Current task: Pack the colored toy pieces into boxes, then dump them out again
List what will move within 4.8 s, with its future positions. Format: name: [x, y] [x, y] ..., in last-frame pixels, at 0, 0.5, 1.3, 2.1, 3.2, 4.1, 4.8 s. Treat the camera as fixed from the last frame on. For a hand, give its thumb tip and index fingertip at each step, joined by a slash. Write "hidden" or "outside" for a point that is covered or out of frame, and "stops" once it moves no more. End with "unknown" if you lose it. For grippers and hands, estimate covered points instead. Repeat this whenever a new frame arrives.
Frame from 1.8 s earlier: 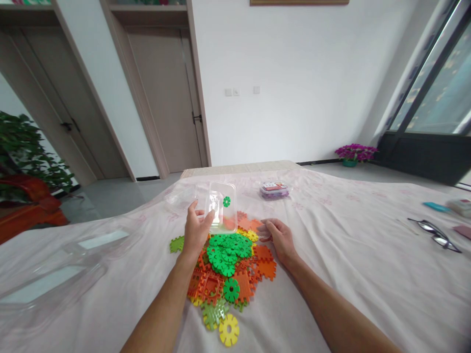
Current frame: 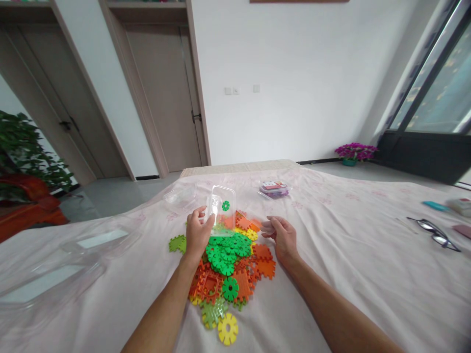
clear plastic box: [221, 210] [221, 210] [225, 212] [224, 212] [209, 201] [211, 205] [235, 231]
clear plastic lid: [252, 215] [252, 215] [252, 216] [253, 214] [252, 217] [255, 214] [244, 229]
green snowflake toy disc: [225, 206] [226, 205] [231, 207] [230, 207] [218, 192] hidden hidden
left hand: [212, 215]/[205, 208] [212, 215]/[205, 208] [216, 216]/[210, 210] [214, 215]/[208, 211] [210, 216]/[196, 199] [211, 213]/[194, 203] [238, 223]/[224, 213]
right hand: [271, 218]/[267, 219] [269, 218]/[267, 219] [266, 220]/[263, 222] [269, 219]/[267, 220] [267, 220]/[265, 222] [272, 219]/[269, 217] [250, 227]/[250, 218]

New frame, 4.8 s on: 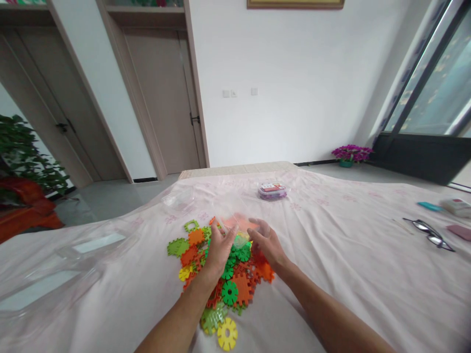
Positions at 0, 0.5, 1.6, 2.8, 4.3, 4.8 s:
clear plastic box: [234, 233] [240, 209] hidden hidden hidden hidden
clear plastic lid: [243, 231] [242, 208] hidden hidden hidden hidden
clear box for purple pieces: [272, 194] [272, 194] [271, 193] [238, 232] [219, 246] [222, 251]
clear lid with red and white label: [272, 187] [272, 187] [269, 188] [236, 223] [219, 232] [221, 234]
bunch of purple toy pieces: [272, 195] [272, 195] [271, 194] [238, 234] [222, 250] [223, 254]
left hand: [237, 225]/[223, 216] [188, 215]/[189, 216] [178, 233]/[182, 231] [195, 238]/[187, 220] [209, 247]/[197, 218] [209, 246]/[206, 219]
right hand: [249, 229]/[249, 221] [252, 210]/[251, 214] [264, 195]/[261, 188] [268, 221]/[263, 215] [245, 241]/[239, 241] [245, 240]/[242, 243]

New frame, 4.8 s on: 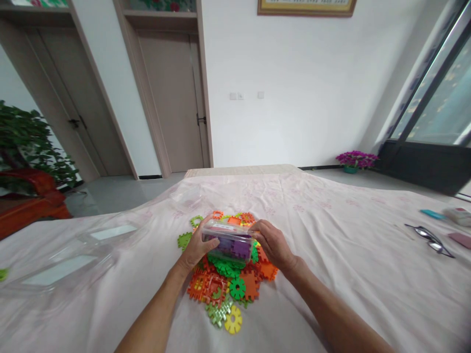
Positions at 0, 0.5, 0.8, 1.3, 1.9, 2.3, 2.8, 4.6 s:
clear box for purple pieces: [229, 244] [229, 242] [231, 244] [236, 246] [207, 221] [208, 221] [201, 216] outside
clear lid with red and white label: [229, 228] [231, 227] [234, 228] [257, 211] [254, 221] [257, 213] [232, 214] outside
bunch of purple toy pieces: [230, 246] [230, 248] [230, 251] [236, 242] [213, 223] [232, 243] stops
right hand: [253, 234]/[249, 237] [239, 249]/[243, 249] [235, 251]/[239, 252] [276, 208]/[275, 214] [276, 217]/[271, 223] [278, 215]/[273, 220] [261, 214]/[254, 222] [253, 233]/[249, 227]

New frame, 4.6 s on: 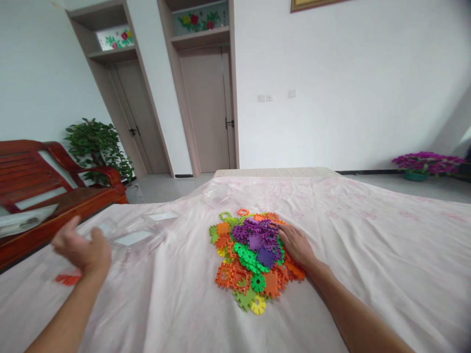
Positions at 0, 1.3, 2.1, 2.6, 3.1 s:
bunch of purple toy pieces: [258, 238] [258, 238] [258, 238] [258, 238] [238, 240]
pile of colorful toy pieces: [254, 260] [243, 253] [247, 259] stops
left hand: [114, 224]/[106, 213] [200, 213]/[203, 214] [248, 210]/[250, 209] [236, 204]/[236, 201] unknown
right hand: [279, 232]/[274, 227] [267, 233]/[264, 239] [271, 229]/[264, 236] [275, 228]/[268, 233] [267, 234]/[263, 228]

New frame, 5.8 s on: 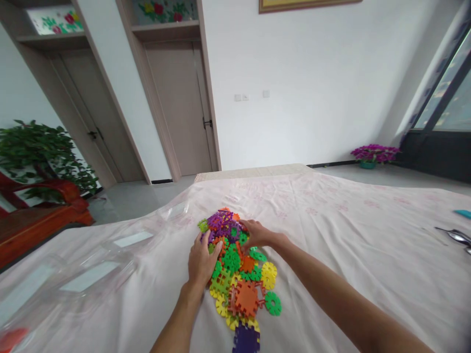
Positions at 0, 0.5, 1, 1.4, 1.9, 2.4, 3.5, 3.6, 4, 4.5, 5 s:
bunch of purple toy pieces: [224, 227] [219, 223] [207, 230] [207, 230] [207, 230] [207, 230] [204, 222] [201, 226] [200, 244] [200, 238] [200, 238]
pile of colorful toy pieces: [234, 269] [235, 271] [228, 272] [227, 274] [227, 274] [227, 276] [226, 275] [226, 275] [226, 276] [223, 273] [222, 275]
left hand: [219, 242]/[209, 231] [216, 238]/[217, 228] [183, 235]/[188, 227] [195, 236]/[195, 231] [197, 237]/[200, 230] [190, 235]/[194, 228] [207, 233]/[209, 220] [207, 233]/[208, 219] [188, 228]/[197, 227] [206, 240]/[209, 233] [208, 243]/[210, 237]
right hand: [245, 252]/[238, 222] [232, 248]/[223, 229] [230, 239]/[229, 228] [224, 282]/[220, 242] [235, 252]/[231, 248] [214, 230]/[211, 226] [215, 223]/[217, 228] unknown

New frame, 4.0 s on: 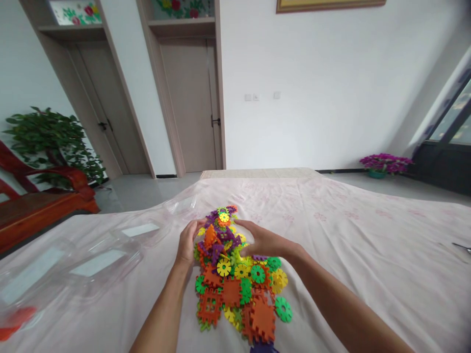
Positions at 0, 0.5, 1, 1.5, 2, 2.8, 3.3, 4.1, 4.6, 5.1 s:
pile of colorful toy pieces: [234, 275] [230, 272] [228, 273] [227, 272] [229, 269] [229, 266] stops
left hand: [197, 223]/[205, 222] [213, 236]/[216, 230] [215, 240]/[217, 234] [207, 235]/[209, 231] stops
right hand: [240, 256]/[233, 223] [257, 316]/[245, 259] [238, 239]/[235, 236] [232, 306]/[221, 254] [235, 299]/[227, 262] [242, 230]/[242, 218] [233, 322]/[223, 270] [233, 277]/[230, 269] [241, 266]/[243, 226] [250, 264]/[245, 240]

